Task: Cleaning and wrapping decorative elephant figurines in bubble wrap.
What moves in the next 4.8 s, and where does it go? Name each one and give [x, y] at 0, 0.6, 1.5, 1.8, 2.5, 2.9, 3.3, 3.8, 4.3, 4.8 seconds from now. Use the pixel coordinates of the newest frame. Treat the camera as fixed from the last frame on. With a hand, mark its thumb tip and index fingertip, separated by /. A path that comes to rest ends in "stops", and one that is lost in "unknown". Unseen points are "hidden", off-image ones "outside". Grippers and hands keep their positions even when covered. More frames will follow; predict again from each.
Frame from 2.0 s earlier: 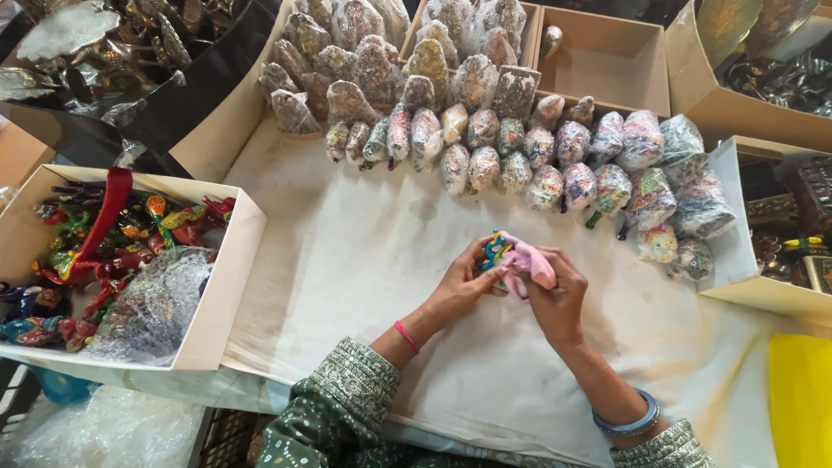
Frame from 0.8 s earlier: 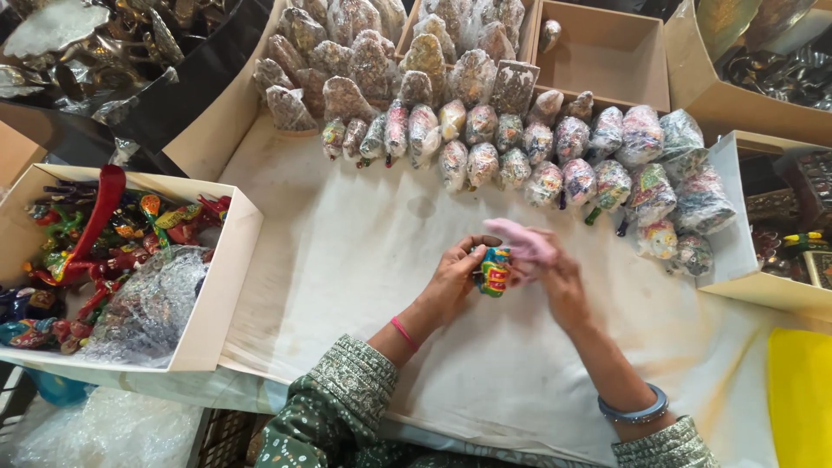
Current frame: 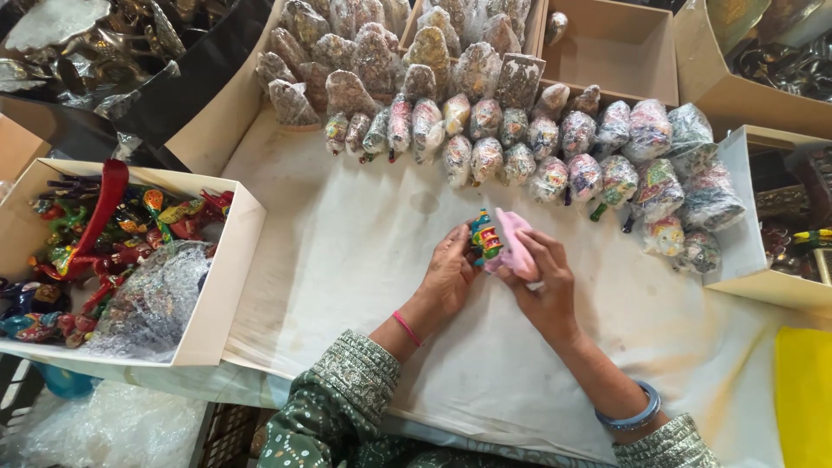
colorful painted teal figurine: [485, 239] [490, 238] [489, 237] [482, 232] [496, 240] [496, 237] [481, 253] [491, 264] [489, 268] [477, 253]
pink cleaning cloth: [515, 247] [514, 258] [516, 250] [504, 265] [509, 264] [517, 264] [521, 255] [517, 266] [509, 269] [502, 261]
left hand: [464, 226]/[481, 220] [490, 245]/[495, 233] [473, 236]/[486, 230] [467, 233]/[478, 227] [485, 242]/[491, 230] [492, 249]/[490, 216] [479, 237]/[498, 237] [483, 238]/[501, 266] [490, 241]/[514, 251] [470, 231]/[497, 231]
right hand: [505, 265]/[520, 235] [515, 272]/[510, 244] [509, 264]/[519, 227] [506, 281]/[499, 244] [502, 264]/[509, 239] [501, 271]/[517, 250] [520, 263]/[524, 250] [511, 275]/[506, 245] [501, 279]/[508, 255] [509, 282]/[497, 253]

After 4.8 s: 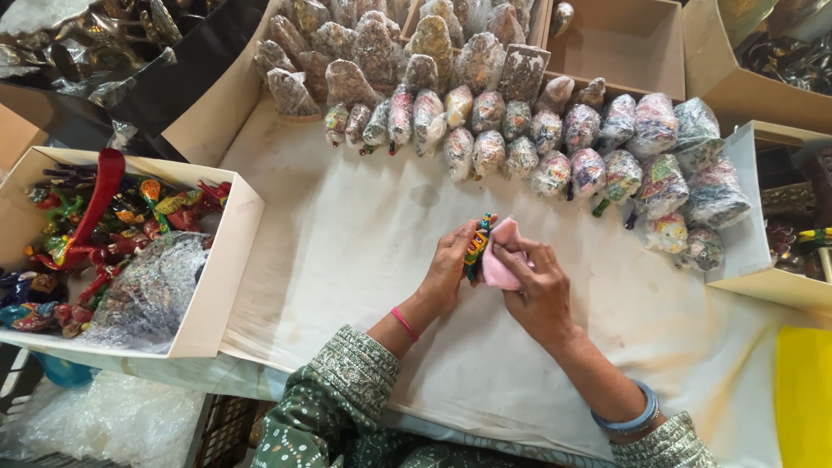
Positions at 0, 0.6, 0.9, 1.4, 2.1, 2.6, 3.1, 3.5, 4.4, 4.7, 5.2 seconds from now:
colorful painted teal figurine: [477, 246] [482, 250] [488, 257] [501, 260] [507, 235] [500, 242] [490, 234] [499, 234] [495, 233] [496, 234] [501, 230]
pink cleaning cloth: [502, 255] [515, 256] [521, 262] [535, 259] [533, 248] [529, 244] [505, 261] [531, 229] [508, 255] [488, 275] [490, 269]
left hand: [470, 224]/[497, 224] [471, 224]/[504, 226] [474, 227]/[513, 230] [485, 235]/[521, 230] [476, 232]/[491, 208] [493, 252]/[491, 232] [481, 243]/[481, 232] [489, 247]/[490, 234] [487, 245]/[482, 230] stops
right hand: [509, 276]/[497, 247] [511, 257]/[507, 227] [512, 264]/[516, 229] [527, 251]/[525, 240] [509, 254]/[526, 230] [514, 256]/[522, 227] [510, 282]/[496, 252] [531, 251]/[537, 220] [508, 271]/[507, 244] [499, 291]/[491, 264] [498, 286]/[486, 256]

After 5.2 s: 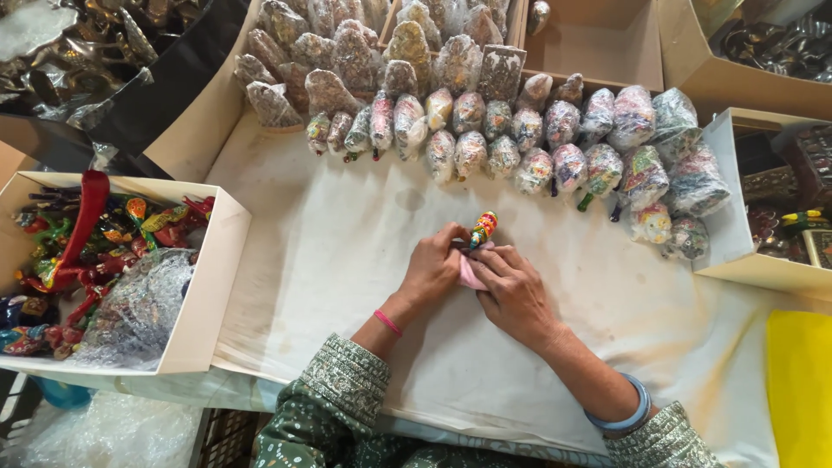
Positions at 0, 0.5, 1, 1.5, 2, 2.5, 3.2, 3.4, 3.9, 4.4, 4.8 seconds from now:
colorful painted teal figurine: [482, 230] [484, 233] [480, 236] [474, 241] [464, 238] [475, 243] [484, 238] [474, 234] stops
pink cleaning cloth: [472, 269] [477, 262] [517, 243] [509, 255] [492, 249] [504, 248] [506, 255] [491, 266] [494, 246] [501, 250] [498, 260]
left hand: [465, 249]/[464, 235] [462, 232]/[466, 220] [460, 234]/[465, 223] [464, 233]/[462, 222] [464, 235]/[463, 224] [463, 235]/[464, 223] [475, 244]/[468, 225] [479, 252]/[476, 223] [483, 261]/[480, 221] stops
right hand: [481, 285]/[466, 257] [479, 291]/[464, 268] [517, 257]/[517, 239] [494, 263]/[496, 233] [501, 263]/[494, 234] [500, 254]/[501, 241] [489, 261]/[503, 241] [484, 272]/[487, 246] [492, 261]/[491, 227] [492, 266]/[491, 237] [492, 273]/[484, 246]

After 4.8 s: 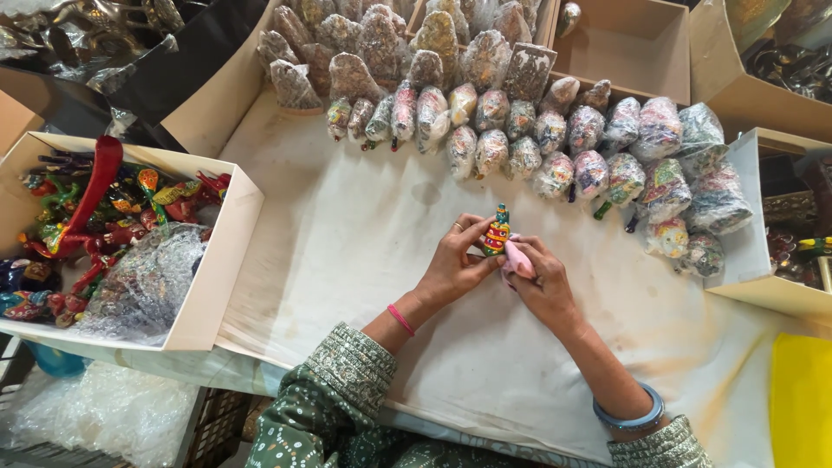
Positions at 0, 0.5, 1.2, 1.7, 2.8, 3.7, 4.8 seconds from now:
pink cleaning cloth: [517, 259] [518, 258] [535, 246] [550, 228] [550, 229] [534, 243] [528, 246]
left hand: [502, 258]/[501, 214] [493, 247]/[494, 217] [492, 243]/[494, 220] [487, 237]/[498, 225] [498, 244]/[493, 213] [487, 236]/[490, 216] [494, 242]/[485, 219]
right hand: [510, 272]/[505, 244] [525, 268]/[513, 239] [540, 256]/[541, 240] [550, 245]/[553, 234] [535, 244]/[546, 232] [523, 255]/[527, 234] [517, 259]/[520, 234]

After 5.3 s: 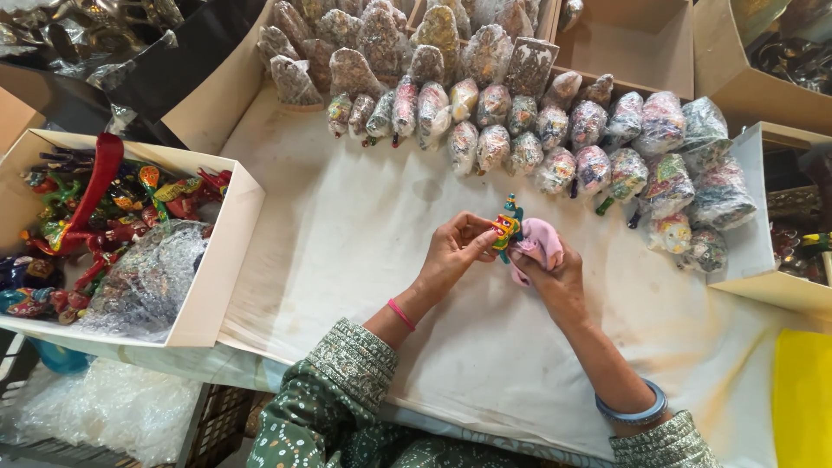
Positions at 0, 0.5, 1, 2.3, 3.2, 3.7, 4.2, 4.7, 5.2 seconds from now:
colorful painted teal figurine: [506, 229] [494, 227] [501, 233] [493, 237] [485, 231] [487, 234] [490, 243] [499, 248] [498, 248]
pink cleaning cloth: [537, 247] [526, 246] [524, 255] [528, 250] [522, 250] [513, 272] [561, 263] [565, 285] [562, 286]
left hand: [491, 231]/[494, 227] [487, 233]/[486, 207] [489, 233]/[493, 220] [492, 236]/[491, 221] [494, 239]/[483, 227] [494, 241]/[485, 221] [485, 256]/[481, 202] [522, 280]/[474, 208] [495, 274]/[483, 211]
right hand: [516, 254]/[522, 235] [525, 257]/[532, 237] [500, 265]/[509, 247] [511, 257]/[518, 252] [519, 255]/[519, 234] [506, 270]/[501, 255] [557, 268]/[560, 257] [555, 296]/[567, 266] [555, 299]/[571, 262]

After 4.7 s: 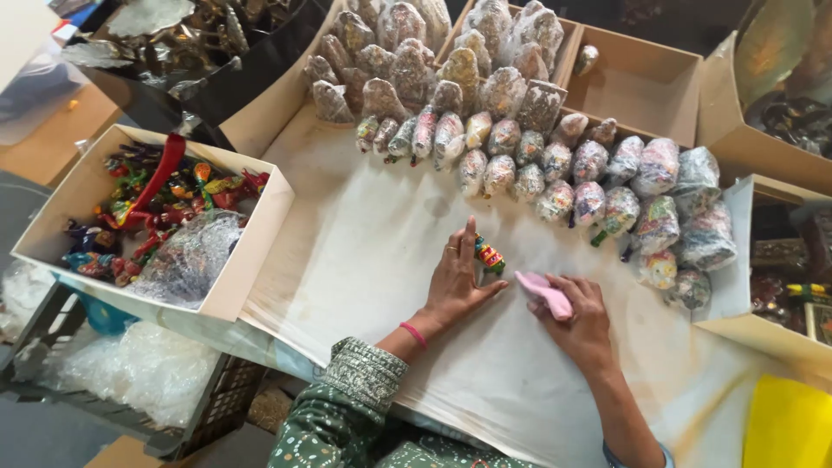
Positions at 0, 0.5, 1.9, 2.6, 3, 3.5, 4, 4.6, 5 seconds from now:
colorful painted teal figurine: [487, 255] [490, 256] [486, 254] [475, 259] [474, 256] [474, 251] [471, 252] stops
pink cleaning cloth: [546, 295] [545, 296] [497, 283] [493, 245] [498, 250] [482, 269] [522, 329] [611, 327] [609, 329]
left hand: [507, 287]/[467, 216] [486, 280]/[478, 220] [487, 280]/[481, 235] [479, 271]/[477, 250] [477, 269]/[476, 243] [475, 265]/[473, 239] [474, 265]/[465, 231] [472, 267]/[467, 246] [457, 284]/[443, 243]
right hand: [536, 305]/[549, 278] [536, 308]/[554, 275] [507, 299]/[503, 276] [494, 240]/[496, 235] [503, 247]/[500, 232] [482, 286]/[492, 252] [534, 357]/[522, 319] [587, 357]/[620, 313] [593, 345]/[623, 308]

